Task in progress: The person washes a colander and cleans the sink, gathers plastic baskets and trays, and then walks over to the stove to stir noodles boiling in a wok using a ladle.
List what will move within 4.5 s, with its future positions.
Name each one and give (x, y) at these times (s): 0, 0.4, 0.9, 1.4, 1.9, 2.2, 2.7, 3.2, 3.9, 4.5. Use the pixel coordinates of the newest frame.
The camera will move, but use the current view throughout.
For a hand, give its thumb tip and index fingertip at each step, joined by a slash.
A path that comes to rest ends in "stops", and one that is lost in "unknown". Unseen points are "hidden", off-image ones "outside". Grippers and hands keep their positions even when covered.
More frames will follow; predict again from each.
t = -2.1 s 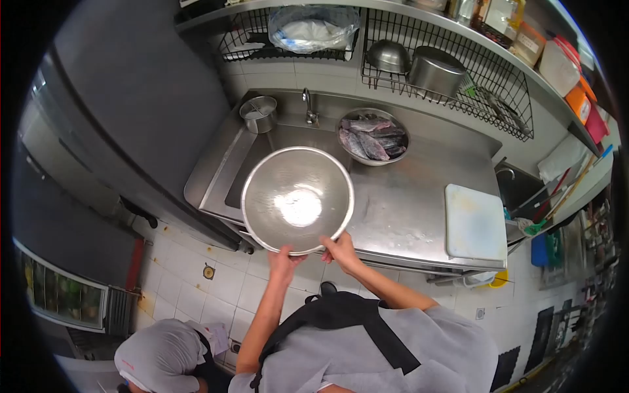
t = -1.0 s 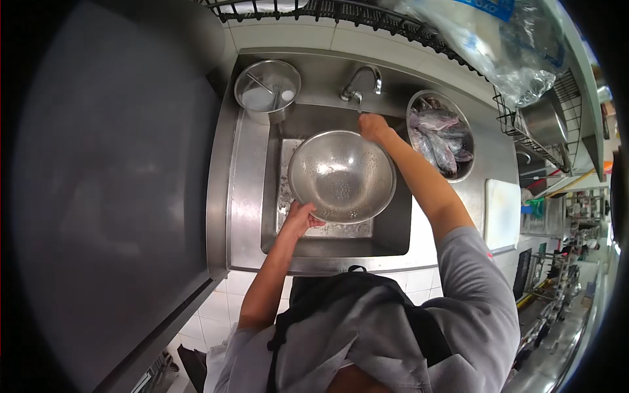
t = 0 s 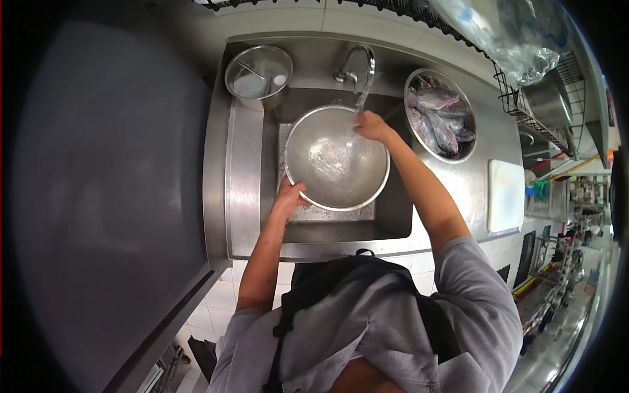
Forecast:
stainless steel colander: (337, 158) (342, 165) (373, 198) (458, 225) (486, 222) (491, 232) (473, 297) (449, 267) (446, 214) hidden
left hand: (305, 186)/(303, 177) (299, 186)/(297, 172) (270, 223)/(268, 206) (319, 254)/(317, 241) (348, 156)/(348, 155) (391, 160)/(392, 158) (422, 230)/(435, 206) (426, 247)/(444, 211) stops
right hand: (355, 129)/(359, 118) (385, 186)/(383, 178) (424, 223)/(427, 198) (472, 264)/(488, 254) (472, 266)/(474, 260) (472, 272)/(471, 265) (456, 313)/(453, 310) (439, 290)/(437, 285) (446, 217)/(441, 216) (396, 281)/(396, 283)

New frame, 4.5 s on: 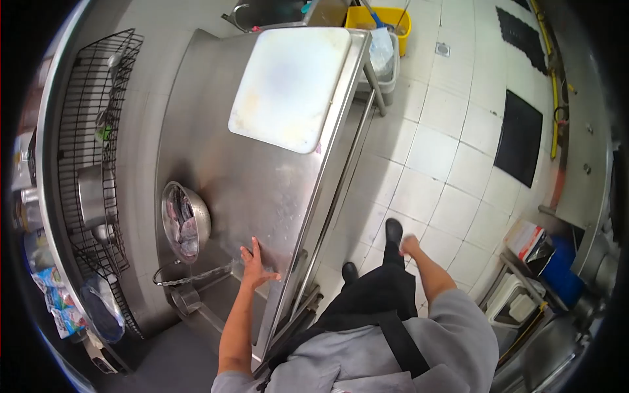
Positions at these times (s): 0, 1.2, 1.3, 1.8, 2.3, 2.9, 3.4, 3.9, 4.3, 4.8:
left hand: (278, 279)/(251, 239) (178, 286)/(179, 283) (191, 298)/(192, 296) (230, 329)/(218, 325) stops
right hand: (400, 245)/(402, 247) (259, 306)/(261, 298) (239, 311)/(241, 304) (289, 267)/(288, 260) (267, 267)/(267, 264) (271, 262)/(271, 260) (265, 280)/(265, 279) (223, 272)/(224, 271) (187, 265)/(189, 264) (207, 263)/(208, 264)

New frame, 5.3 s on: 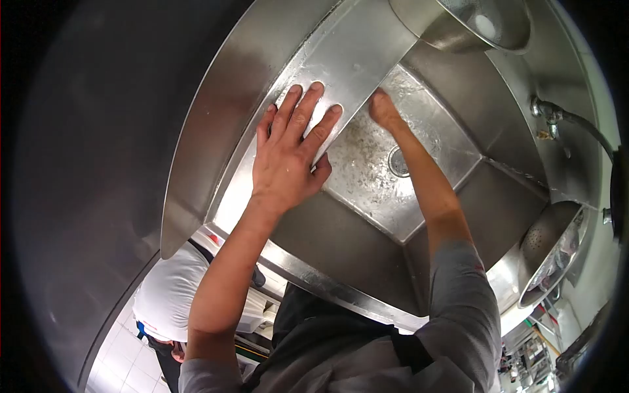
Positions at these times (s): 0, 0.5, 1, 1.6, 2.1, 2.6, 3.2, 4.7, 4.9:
clump of fish scraps: hidden hidden hidden hidden (402, 162) (403, 159) (403, 154) (467, 351) (497, 377)
left hand: (315, 156)/(341, 112) (315, 158)/(340, 114) (315, 158)/(338, 118) (317, 158)/(339, 119) (317, 158)/(340, 118) (318, 159)/(343, 117) (318, 159)/(344, 118) (354, 255)/(367, 236) (360, 296)/(370, 282)
right hand: (382, 97)/(379, 86) (347, 129)/(351, 121) (337, 179)/(331, 171) (370, 167)/(368, 161) (407, 166)/(409, 159) (406, 164)/(404, 158) (398, 163)/(399, 161) (466, 355)/(466, 351) (495, 380)/(497, 377)

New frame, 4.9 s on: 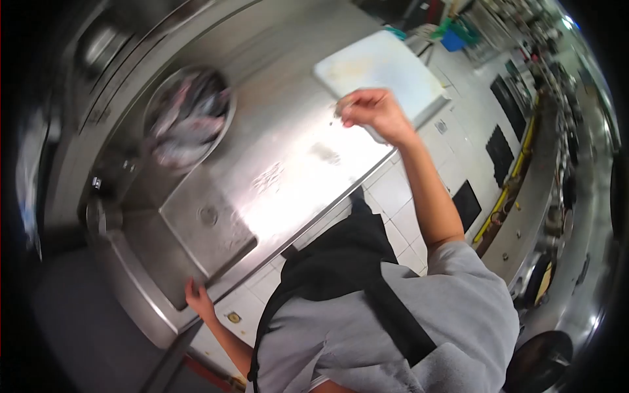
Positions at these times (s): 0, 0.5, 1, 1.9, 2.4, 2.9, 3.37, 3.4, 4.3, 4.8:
left hand: (199, 286)/(191, 278) (242, 274)/(235, 268) (279, 314)/(274, 311) (221, 321)/(217, 319) (177, 300)/(162, 301) (149, 274)/(134, 271) stops
right hand: (348, 112)/(344, 109) (450, 66)/(452, 61) (435, 73)/(438, 70) (244, 267)/(248, 268) (198, 230)/(199, 226) (230, 225)/(232, 224) (209, 262)/(208, 260) (210, 265)/(208, 263) (214, 205)/(218, 202) (181, 207)/(179, 202)

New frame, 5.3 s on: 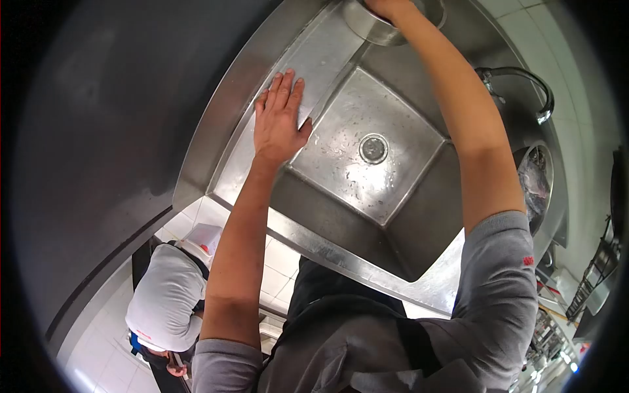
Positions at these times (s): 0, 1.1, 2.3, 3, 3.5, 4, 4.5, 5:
green scouring sponge: hidden (370, 61) (362, 210) (409, 188) (395, 84) (336, 101) (318, 99) (292, 156)
right hand: outside (364, 74)/(366, 64) (358, 217)/(359, 211) (410, 190)/(413, 184) (403, 77)/(397, 72) (326, 108)/(332, 97) (315, 115)/(315, 100) (293, 165)/(295, 154)

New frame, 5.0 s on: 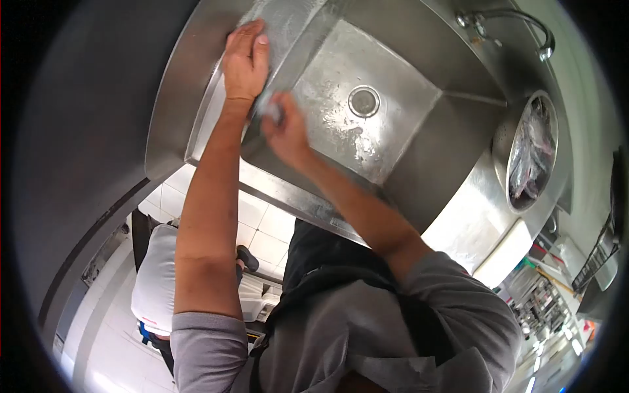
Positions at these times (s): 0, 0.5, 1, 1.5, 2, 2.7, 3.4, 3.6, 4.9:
green scouring sponge: (271, 109) (359, 176) (330, 72) (342, 123) (456, 81) outside stops
left hand: (266, 39)/(262, 25) (275, 38)/(271, 25) (276, 34)/(275, 21) (275, 36)/(270, 23) (275, 34)/(273, 21) (276, 34)/(272, 20) (364, 45)/(358, 24) (475, 66)/(481, 73) (366, 68)/(363, 50)
right hand: (269, 116)/(271, 104) (357, 175)/(352, 169) (330, 75)/(326, 68) (347, 129)/(341, 122) (462, 77)/(459, 73) outside (447, 68)/(443, 63) (474, 67)/(475, 61) (445, 70)/(439, 62)

